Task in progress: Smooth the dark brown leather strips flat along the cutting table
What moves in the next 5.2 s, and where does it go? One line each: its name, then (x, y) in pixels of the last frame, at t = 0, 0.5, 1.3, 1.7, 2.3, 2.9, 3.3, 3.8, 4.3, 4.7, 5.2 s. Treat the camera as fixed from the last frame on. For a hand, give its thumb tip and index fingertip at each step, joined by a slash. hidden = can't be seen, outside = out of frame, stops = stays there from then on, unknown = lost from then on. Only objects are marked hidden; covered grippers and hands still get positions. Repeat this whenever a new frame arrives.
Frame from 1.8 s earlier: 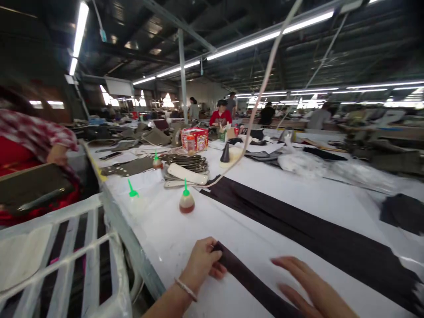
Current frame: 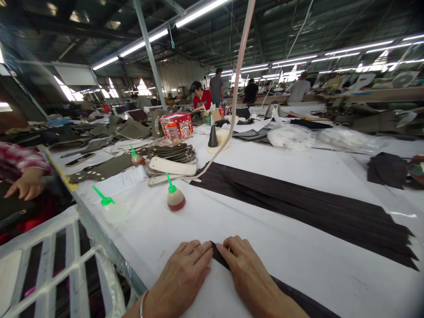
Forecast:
dark brown leather strip: (297, 298) (296, 296) (307, 302) (311, 312) outside outside outside outside outside outside outside
left hand: (205, 265)/(215, 251) (204, 264)/(215, 250) (204, 264)/(217, 254) (211, 264)/(226, 252) (216, 262)/(230, 253) (233, 277)/(258, 267) (231, 278)/(267, 273) (290, 299)/(314, 295) (288, 306)/(311, 298) (281, 306)/(324, 304) (287, 308)/(334, 317)
right hand: (228, 257)/(215, 252) (226, 260)/(213, 247) (239, 261)/(233, 267) (243, 266)/(236, 269) (271, 281)/(259, 284) (290, 296)/(279, 297) outside (331, 312)/(319, 313) outside outside outside

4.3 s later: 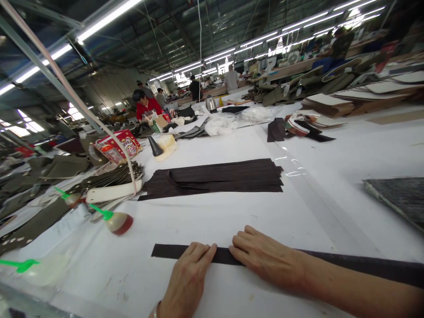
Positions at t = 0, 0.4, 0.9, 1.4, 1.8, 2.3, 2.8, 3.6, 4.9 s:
dark brown leather strip: (268, 261) (271, 260) (275, 261) (273, 262) (275, 265) (276, 263) (273, 265) (261, 265) (277, 286)
left hand: (205, 260)/(218, 245) (203, 262)/(225, 244) (204, 261)/(229, 249) (213, 263)/(237, 253) (266, 270)/(285, 259) (263, 271)/(298, 257) (258, 268)/(293, 259) (289, 285)/(317, 270) (321, 289)/(352, 283)
right hand: (243, 254)/(240, 261) (256, 256)/(250, 262) (270, 258)/(266, 261) (296, 262)/(290, 266) (303, 266)/(302, 270) (348, 274)/(328, 267) (381, 278)/(362, 279) (357, 282)/(348, 289) outside/(407, 298)

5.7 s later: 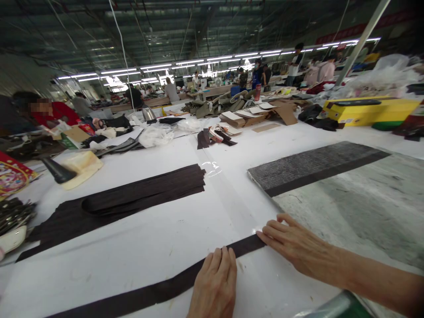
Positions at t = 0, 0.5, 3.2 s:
dark brown leather strip: (166, 290) (162, 285) (145, 186)
left hand: (223, 272)/(234, 251) (216, 279)/(225, 255) (78, 199)/(76, 197)
right hand: (281, 240)/(256, 237) (286, 245)/(256, 236) (184, 180)/(186, 178)

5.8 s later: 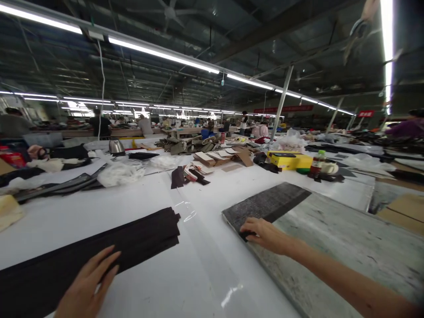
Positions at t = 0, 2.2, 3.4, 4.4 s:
dark brown leather strip: (284, 209) (319, 190) (247, 271) outside
left hand: (126, 265)/(134, 251) (246, 247)/(250, 237) (152, 306)/(149, 297) outside

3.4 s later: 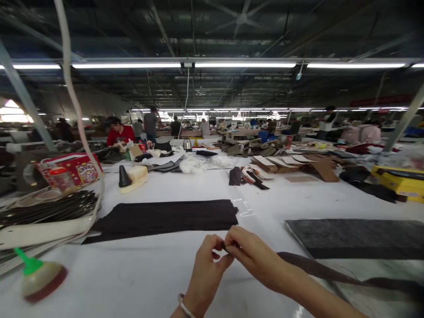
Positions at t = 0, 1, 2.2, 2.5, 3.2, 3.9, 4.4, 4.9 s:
dark brown leather strip: (325, 273) (248, 277) (225, 311) outside outside (147, 317) stops
left hand: (233, 254)/(230, 249) (171, 269)/(172, 266) unknown
right hand: (229, 244)/(231, 252) (183, 281)/(163, 254) outside/(241, 316) (285, 296)/(278, 291) outside (102, 317)/outside outside outside

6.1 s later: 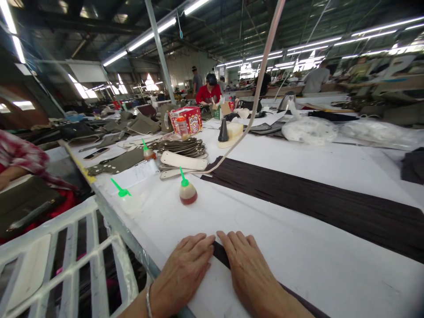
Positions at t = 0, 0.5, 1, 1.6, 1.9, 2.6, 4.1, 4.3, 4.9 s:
dark brown leather strip: (291, 296) (305, 313) outside outside outside outside outside outside outside
left hand: (206, 261)/(216, 250) (210, 255)/(225, 248) (212, 258)/(233, 251) (225, 262)/(248, 258) (249, 290)/(272, 276) (245, 295)/(277, 287) outside/(318, 317) outside/(318, 317) outside
right hand: (234, 256)/(217, 236) (243, 262)/(231, 261) (249, 273)/(237, 267) (278, 293)/(265, 292) (281, 298)/(270, 294) outside outside outside outside

